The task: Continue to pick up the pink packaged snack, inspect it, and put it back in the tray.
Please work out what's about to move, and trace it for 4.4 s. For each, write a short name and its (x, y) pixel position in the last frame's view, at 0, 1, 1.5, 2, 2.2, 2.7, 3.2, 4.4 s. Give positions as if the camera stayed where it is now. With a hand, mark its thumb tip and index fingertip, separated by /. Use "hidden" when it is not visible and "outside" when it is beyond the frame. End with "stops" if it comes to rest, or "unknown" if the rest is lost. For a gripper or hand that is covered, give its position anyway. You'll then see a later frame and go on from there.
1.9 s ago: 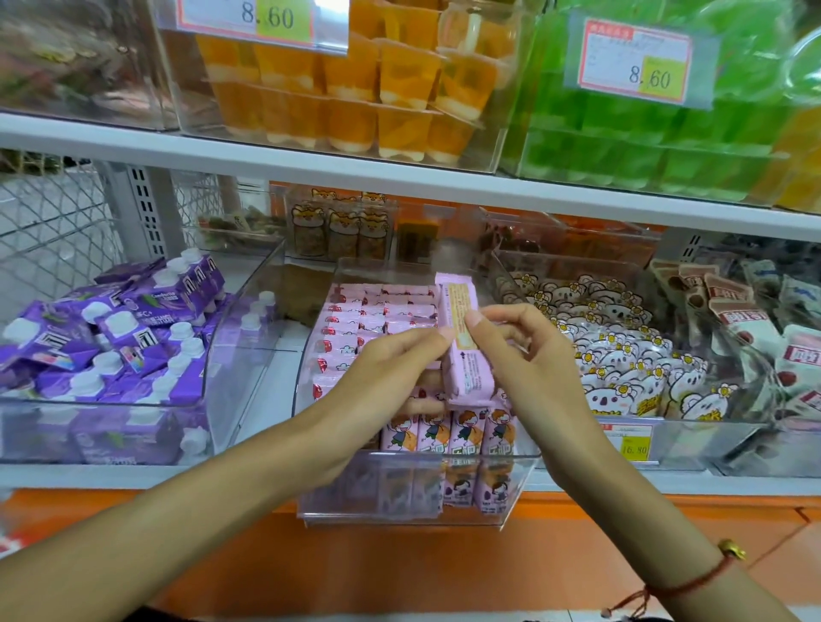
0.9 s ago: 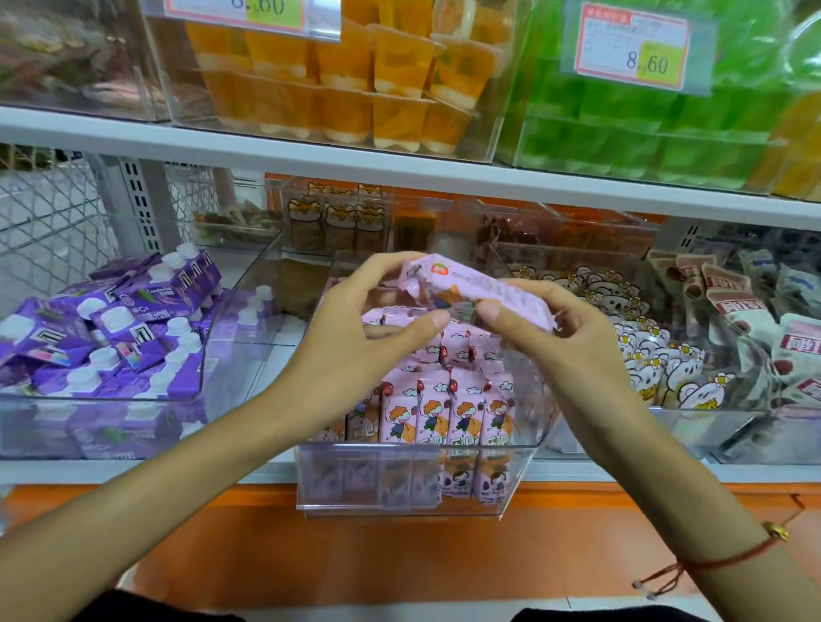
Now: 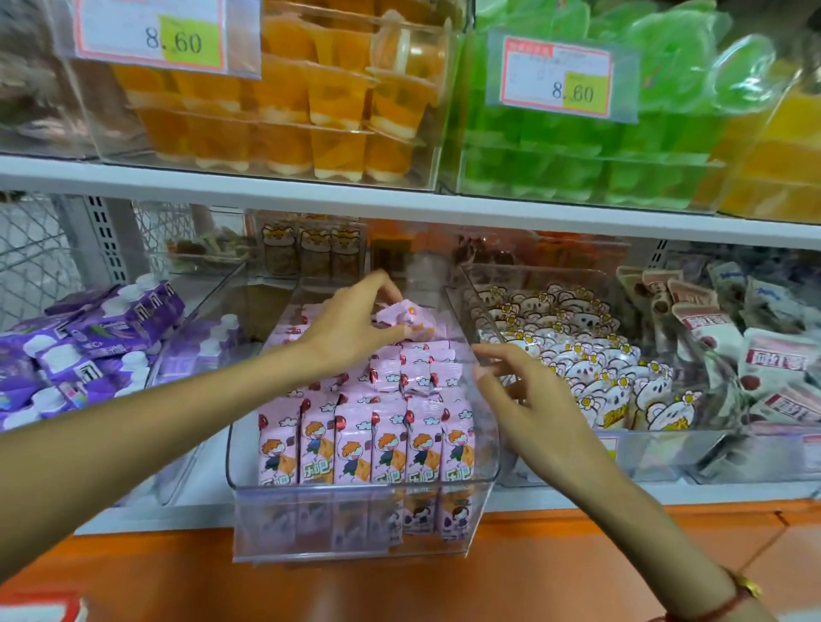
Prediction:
pink wrapped snack bar: hidden hidden (412, 301) (370, 343) (388, 363) (384, 336) (394, 370) (430, 326)
left hand: (417, 328)/(404, 304) (447, 340)/(442, 336) (395, 257)/(396, 254) (344, 308)/(350, 290) (367, 364)/(379, 322) (371, 360)/(377, 318) (390, 357)/(407, 358) (386, 371)/(385, 312)
right hand: (475, 368)/(463, 346) (470, 397)/(465, 356) (478, 382)/(475, 361) (360, 364)/(357, 346) (374, 349)/(368, 344) (392, 329)/(388, 302) (403, 340)/(401, 338) (463, 313)/(479, 298)

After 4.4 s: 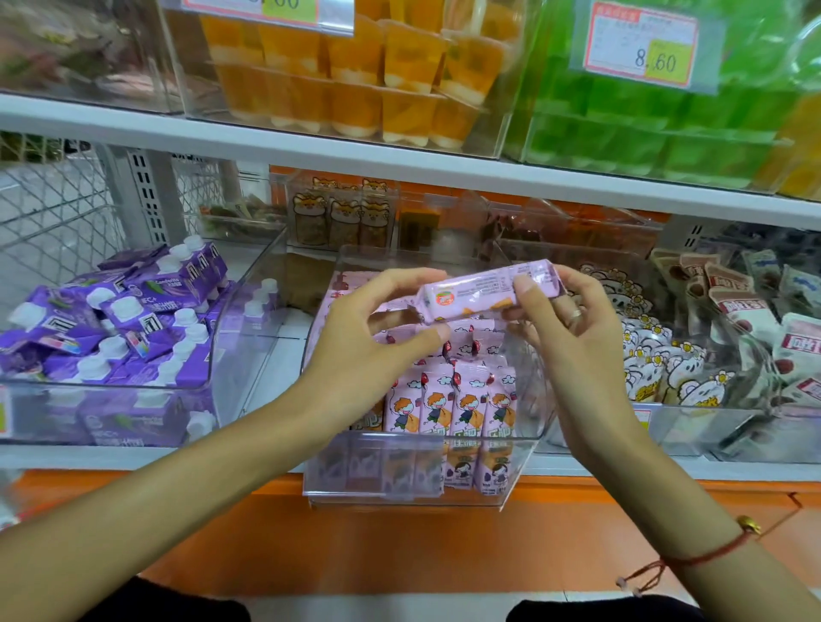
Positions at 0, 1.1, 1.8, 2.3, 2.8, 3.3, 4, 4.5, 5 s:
pink wrapped snack bar: hidden hidden hidden (456, 267) (444, 310) (459, 290) (453, 337) (439, 302) (428, 282)
left hand: (447, 331)/(448, 274) (495, 282)/(474, 252) (486, 324)/(479, 326) (438, 223)/(441, 222) (390, 278)/(395, 248) (441, 326)/(446, 282) (452, 321)/(462, 333) (436, 336)/(442, 284) (434, 297)/(410, 262)
right hand: (523, 279)/(534, 267) (511, 356)/(511, 315) (534, 356)/(530, 365) (544, 318)/(536, 301) (426, 314)/(422, 304) (468, 286)/(443, 266) (457, 303)/(448, 320) (445, 325)/(445, 290) (442, 324)/(453, 274)

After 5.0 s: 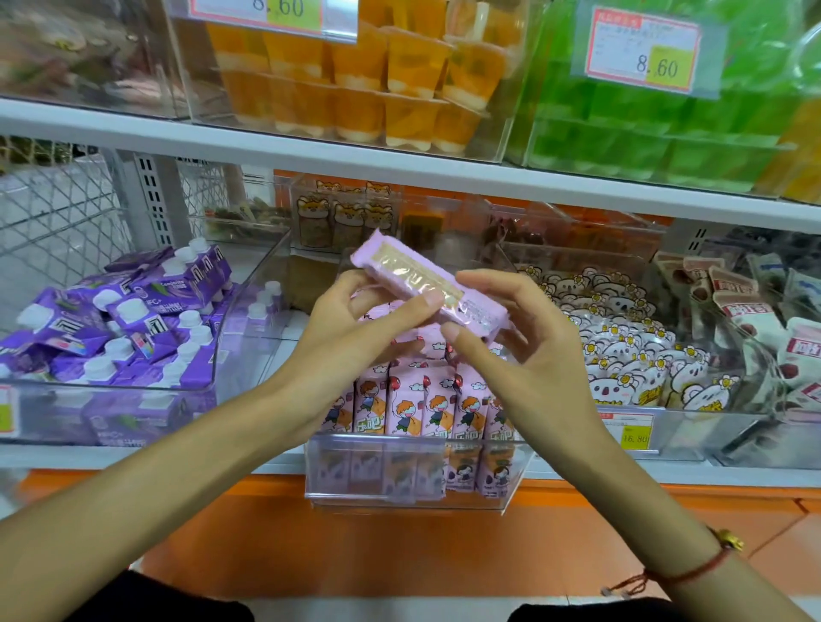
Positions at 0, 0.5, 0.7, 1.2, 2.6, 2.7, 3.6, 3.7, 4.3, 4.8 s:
pink wrapped snack bar: (430, 286) (482, 282) (430, 272) (472, 304) hidden hidden hidden hidden hidden hidden
pink wrapped snack bar: hidden hidden hidden hidden (479, 263) (451, 259) (451, 313) (451, 305) (449, 295) (457, 313)
left hand: (435, 301)/(412, 266) (446, 313)/(444, 268) (428, 292)/(415, 263) (476, 316)/(479, 288) (463, 216)/(464, 218) (432, 206)/(437, 210) (459, 359)/(433, 299) (453, 345)/(434, 294) (454, 338)/(445, 291) (432, 345)/(445, 291)
right hand: (444, 328)/(455, 278) (531, 276)/(523, 273) (533, 313)/(541, 292) (515, 371)/(513, 335) (542, 330)/(537, 314) (544, 311)/(536, 294) (442, 308)/(441, 298) (456, 301)/(441, 292) (455, 314)/(460, 268) (460, 341)/(464, 293)

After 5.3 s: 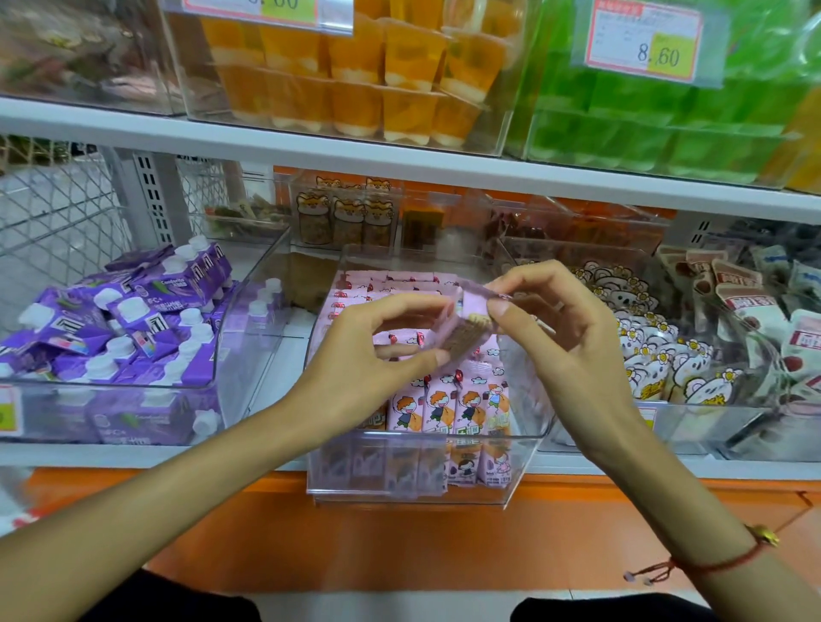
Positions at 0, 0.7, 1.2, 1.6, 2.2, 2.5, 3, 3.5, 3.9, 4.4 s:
pink wrapped snack bar: (466, 326) (440, 307) (569, 276) (600, 281) (517, 298) (492, 338) hidden hidden hidden hidden
pink wrapped snack bar: hidden hidden hidden hidden hidden hidden hidden (497, 287) (435, 310) (455, 298)
left hand: (445, 356)/(459, 299) (440, 295)/(453, 302) (490, 294)/(486, 277) (509, 353)/(489, 332) (497, 403)/(506, 353) (494, 402)/(505, 352) (503, 358)/(503, 360) (483, 231)/(488, 234) (410, 263)/(407, 229) (466, 336)/(453, 282)
right hand: (483, 306)/(488, 301) (468, 314)/(446, 287) (583, 249)/(607, 244) (619, 280)/(640, 270) (517, 295)/(529, 257) (486, 323)/(472, 307) (511, 380)/(514, 353) (534, 303)/(528, 287) (443, 316)/(431, 295) (466, 305)/(468, 297)

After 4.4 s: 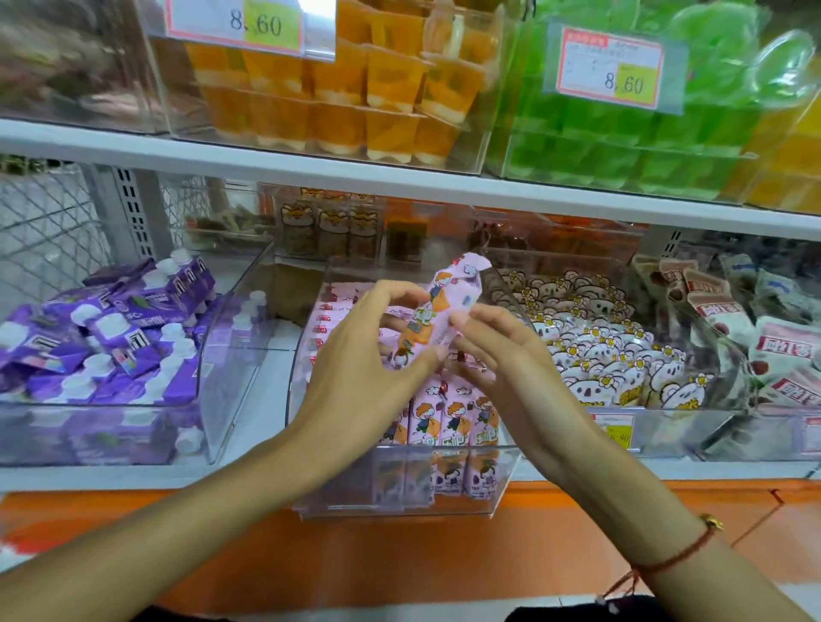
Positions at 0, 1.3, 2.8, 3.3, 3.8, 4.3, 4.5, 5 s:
pink wrapped snack bar: (439, 312) (440, 321) (520, 316) (527, 305) (479, 341) hidden hidden hidden
pink wrapped snack bar: (485, 419) (485, 419) (485, 419) (485, 419) (485, 419) (485, 419) (495, 388) (468, 332)
left hand: (450, 349)/(436, 296) (430, 294)/(432, 305) (489, 401)/(485, 372) (492, 397)/(489, 362) (491, 414)/(497, 378) (507, 395)/(500, 386) (506, 343)/(503, 345) (420, 277)/(423, 265)
right hand: (450, 318)/(451, 310) (459, 312)/(439, 303) (527, 293)/(552, 293) (533, 280)/(557, 277) (462, 334)/(476, 310) (511, 357)/(504, 349) (526, 336)/(513, 329) (474, 325)/(449, 313)

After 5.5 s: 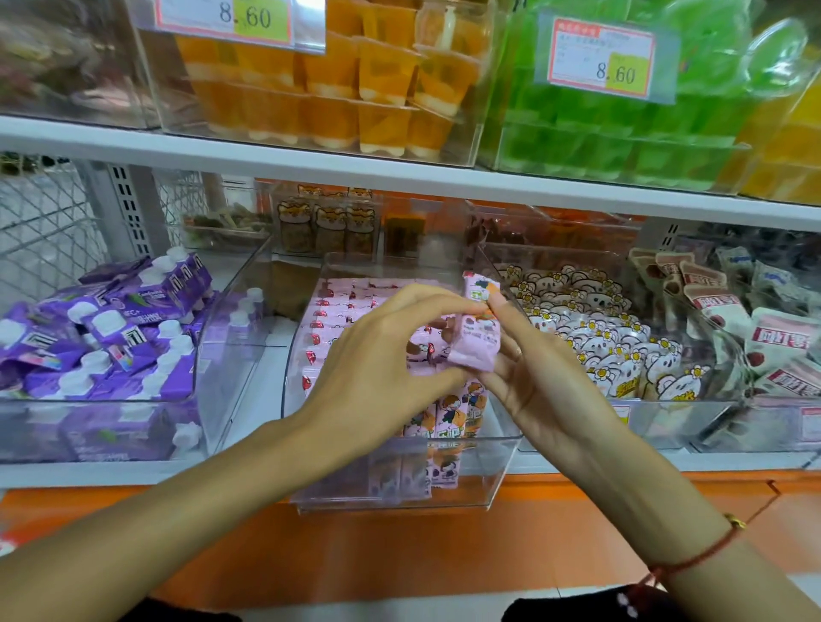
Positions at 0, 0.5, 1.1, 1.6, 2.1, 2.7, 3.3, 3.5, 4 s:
pink wrapped snack bar: (476, 327) (489, 297) (478, 305) (493, 319) (537, 321) (483, 404) (483, 407) (482, 392) (457, 356)
clear plastic tray of pink snacks: (399, 390) (399, 390) (399, 390) (399, 390) (399, 390) (399, 390) (406, 390) (402, 382) (388, 348)
left hand: (468, 369)/(490, 301) (467, 337)/(462, 290) (462, 319)/(488, 332) (472, 352)/(467, 308) (470, 389)/(474, 331) (403, 321)/(416, 302) (312, 346)/(326, 346) (306, 327)/(328, 321) (300, 302)/(324, 279)
right hand: (488, 295)/(454, 309) (495, 295)/(486, 286) (494, 297)/(485, 287) (492, 288)/(484, 303) (546, 318)/(560, 276) (472, 402)/(468, 363) (497, 348)/(499, 350) (505, 330)/(495, 335) (478, 303)/(465, 309)

